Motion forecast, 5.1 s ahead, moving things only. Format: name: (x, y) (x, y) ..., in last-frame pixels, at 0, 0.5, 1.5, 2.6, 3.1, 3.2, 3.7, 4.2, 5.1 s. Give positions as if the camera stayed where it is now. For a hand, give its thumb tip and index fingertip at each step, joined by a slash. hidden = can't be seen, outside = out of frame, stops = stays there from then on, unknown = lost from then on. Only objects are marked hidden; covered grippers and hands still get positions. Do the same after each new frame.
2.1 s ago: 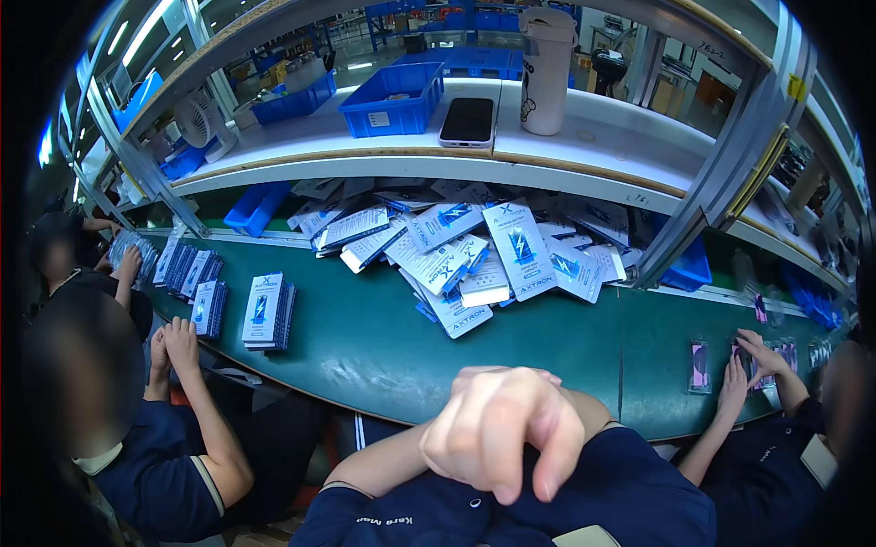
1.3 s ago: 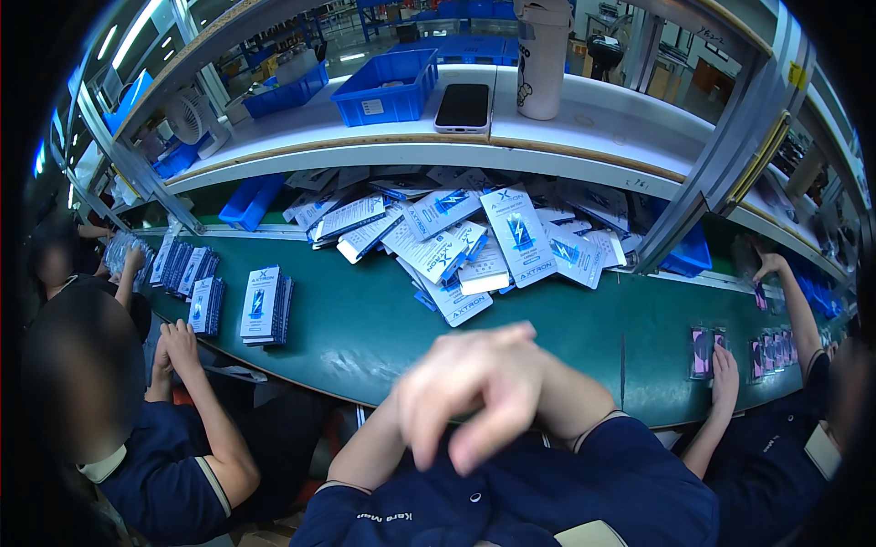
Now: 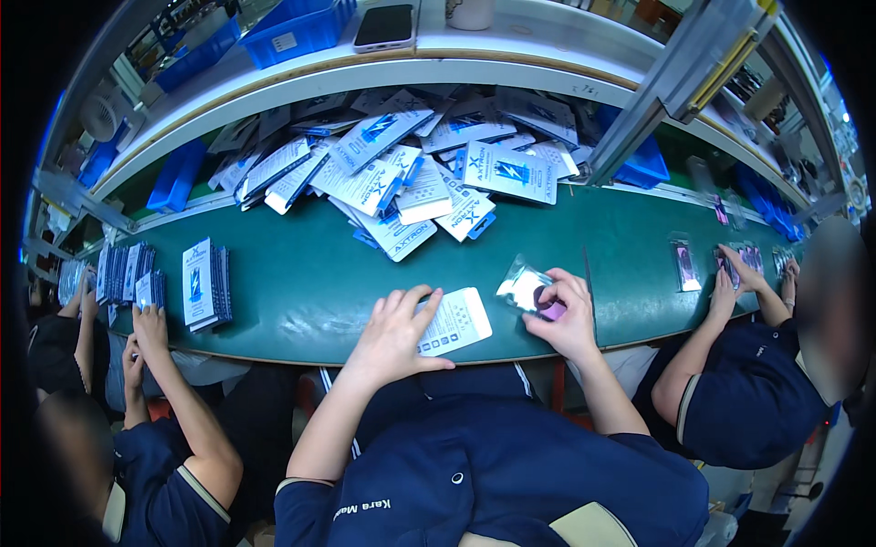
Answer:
white and blue Axtron box: (449, 323) (451, 329) (422, 325) (313, 308) stops
white and blue Axtron box: hidden hidden (358, 187) (353, 188) (422, 317) (439, 319) (432, 323) (432, 329) (428, 318)
pink and black battery in clear tray: (531, 291) (455, 327) hidden hidden hidden hidden hidden hidden hidden
pink and black battery in clear tray: (684, 264) (684, 264) (684, 264) (684, 264) (684, 264) (669, 275) (503, 305) (465, 331) hidden
left hand: (447, 356)/(435, 295) (454, 361)/(452, 288) (391, 282)/(377, 279) (298, 307)/(294, 293) (417, 323)/(410, 281) (432, 328)/(425, 287) (438, 349)/(431, 285) (439, 355)/(440, 293) (411, 270)/(393, 257)
right hand: (530, 318)/(542, 300) (480, 330)/(460, 282) (442, 290)/(432, 282) (390, 209)/(378, 194) (598, 231)/(608, 214) (644, 252)/(660, 243) (517, 325)/(512, 288) (468, 361)/(455, 284) (450, 271)/(454, 255)

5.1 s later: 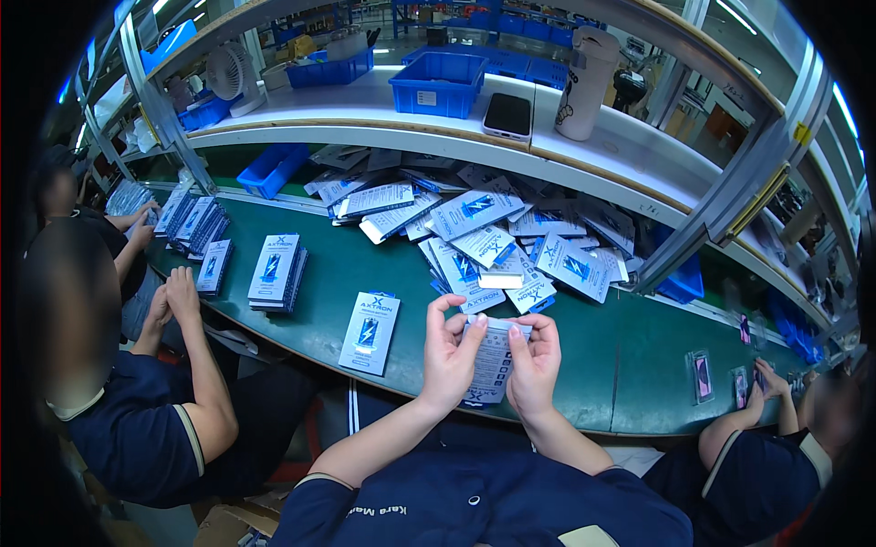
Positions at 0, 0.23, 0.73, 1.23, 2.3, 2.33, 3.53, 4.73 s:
white and blue Axtron box: (490, 361) (485, 361) (445, 351) (371, 333) (371, 333) (371, 333) (371, 333) hidden
white and blue Axtron box: hidden hidden hidden (480, 360) (494, 365) (495, 354) (453, 355) (369, 331)
white and blue Axtron box: (463, 273) (463, 273) (463, 273) (463, 273) (463, 273) (463, 273) (463, 273) (489, 370)
pink and black battery in clear tray: hidden hidden (669, 373) (669, 373) (669, 373) (669, 373) (669, 373) (581, 376)
left hand: (481, 322)/(468, 308) (479, 323)/(469, 319) (415, 335)/(401, 304) (463, 397)/(472, 343) (489, 400)/(498, 337) (492, 395)/(494, 331) (410, 313)/(417, 311) (470, 383)/(476, 353)
right hand: (511, 332)/(517, 321) (504, 333)/(520, 328) (437, 401)/(436, 387) (543, 352)/(533, 339) (504, 374)/(509, 331) (511, 365)/(513, 327) (445, 343)/(462, 340) (575, 392)/(590, 378)

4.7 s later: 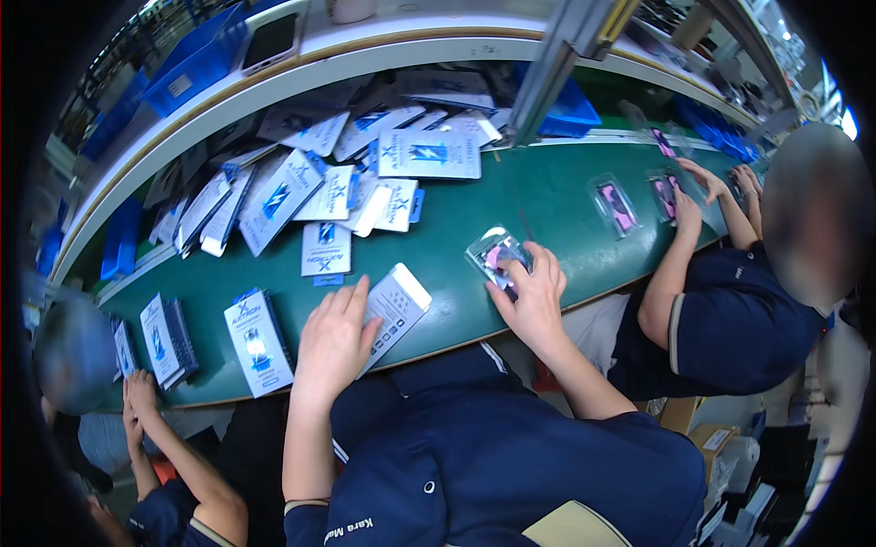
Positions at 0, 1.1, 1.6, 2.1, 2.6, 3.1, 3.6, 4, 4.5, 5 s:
white and blue Axtron box: (389, 312) (400, 333) (372, 303) (363, 319) (326, 325) (254, 338) (254, 338) (254, 338) hidden hidden
white and blue Axtron box: (326, 246) (326, 246) (326, 246) (326, 246) (326, 246) (338, 276) (403, 286) (415, 306) (380, 295) (351, 336)
pink and black battery in clear tray: (500, 263) (439, 317) hidden hidden hidden hidden hidden hidden hidden hidden
pink and black battery in clear tray: (615, 206) (615, 206) (615, 206) (615, 206) (615, 206) (615, 206) (596, 217) (483, 288) hidden hidden
left hand: (381, 332)/(370, 298) (400, 360)/(385, 303) (412, 303)/(344, 280) (336, 285)/(322, 285) (269, 321)/(286, 286) (336, 325)/(309, 296) (376, 321)/(375, 283) (422, 343)/(409, 286) (417, 317)/(351, 273) (323, 312)/(305, 307)
right hand: (502, 281)/(511, 260) (458, 337)/(414, 292) (389, 270)/(368, 265) (372, 271)/(377, 258) (349, 367)/(368, 365) (372, 337)/(356, 306) (569, 227)/(586, 208) (496, 309)/(495, 283) (406, 284)/(387, 258) (363, 299)/(360, 280)

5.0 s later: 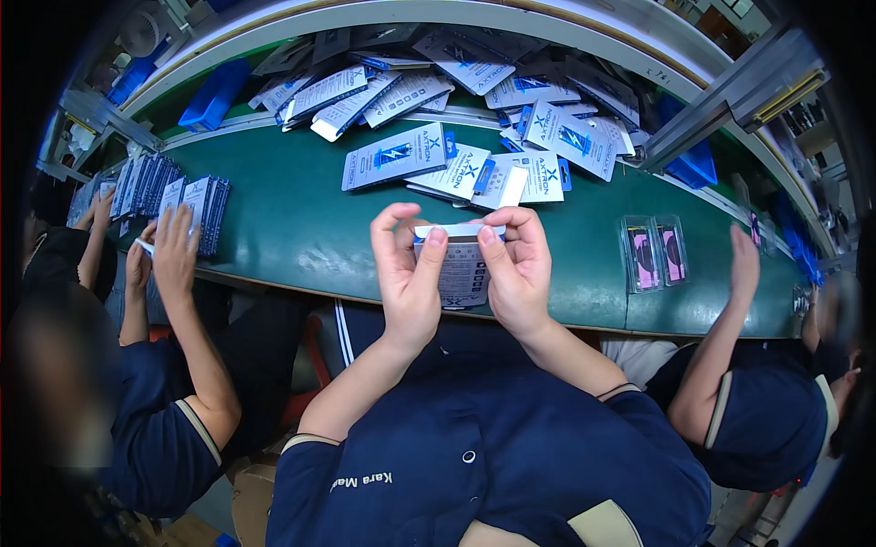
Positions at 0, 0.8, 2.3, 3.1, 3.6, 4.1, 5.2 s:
white and blue Axtron box: (461, 267) (373, 270) (324, 250) (324, 250) (324, 250) (324, 250) hidden
white and blue Axtron box: (394, 157) (394, 157) (500, 272) (473, 259) (467, 260) (429, 239) (314, 237)
white and blue Axtron box: hidden hidden (473, 136) (473, 136) (473, 136) (473, 136) (443, 273)
pink and black battery in clear tray: (641, 256) (641, 256) (543, 267) hidden hidden hidden hidden
left hand: (434, 234)/(415, 221) (355, 263)/(339, 230) (489, 308)/(498, 238) (453, 206)/(438, 200) (438, 199)/(425, 198) (387, 196)/(377, 200) (455, 313)/(468, 260)
right hand: (479, 237)/(483, 219) (383, 326)/(385, 301) (528, 300)/(517, 268) (485, 217)/(501, 204) (454, 245)/(496, 232) (428, 239)/(448, 212) (593, 221)/(602, 206)

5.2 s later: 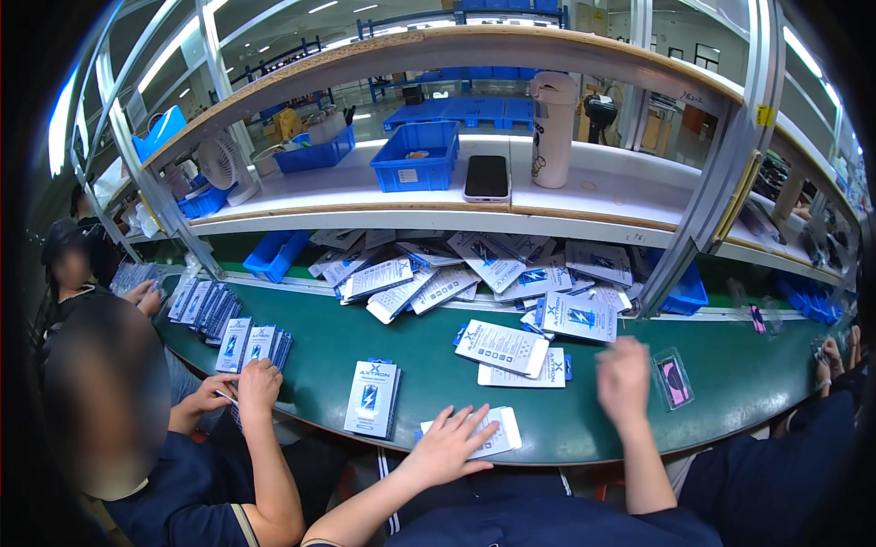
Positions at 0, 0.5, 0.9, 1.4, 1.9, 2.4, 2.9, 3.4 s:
white and blue Axtron box: (476, 432) (512, 429) (499, 431) (506, 433) (495, 422) (489, 420) (463, 407) (365, 395)
pink and black battery in clear tray: (673, 380) (592, 416) (558, 434) (539, 438) hidden hidden hidden hidden
left hand: (487, 463)/(497, 421) (517, 453)/(517, 407) (501, 452)/(502, 408) (511, 456)/(516, 407) (489, 382)/(477, 379) (474, 381)/(466, 378) (421, 378)/(407, 372) (353, 396)/(341, 376)
right hand: (600, 376)/(606, 362) (588, 443)/(597, 422) (562, 452)/(558, 416) (542, 455)/(518, 423) (509, 395)/(501, 381) (501, 382)/(519, 382) (460, 409)/(464, 386) (419, 435)/(400, 413)

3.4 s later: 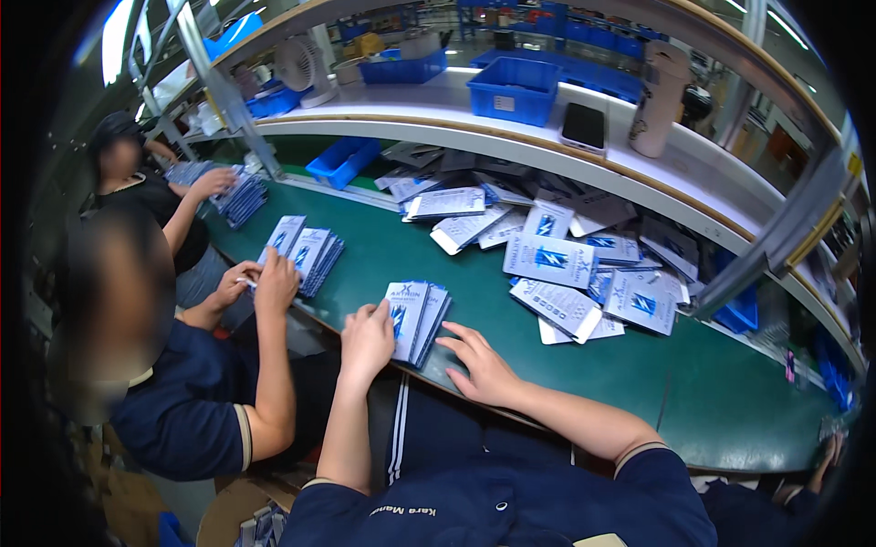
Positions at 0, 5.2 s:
left hand: (392, 318)/(385, 295) (345, 487)/(325, 488)
right hand: (450, 371)/(438, 344) (501, 367)/(495, 368)

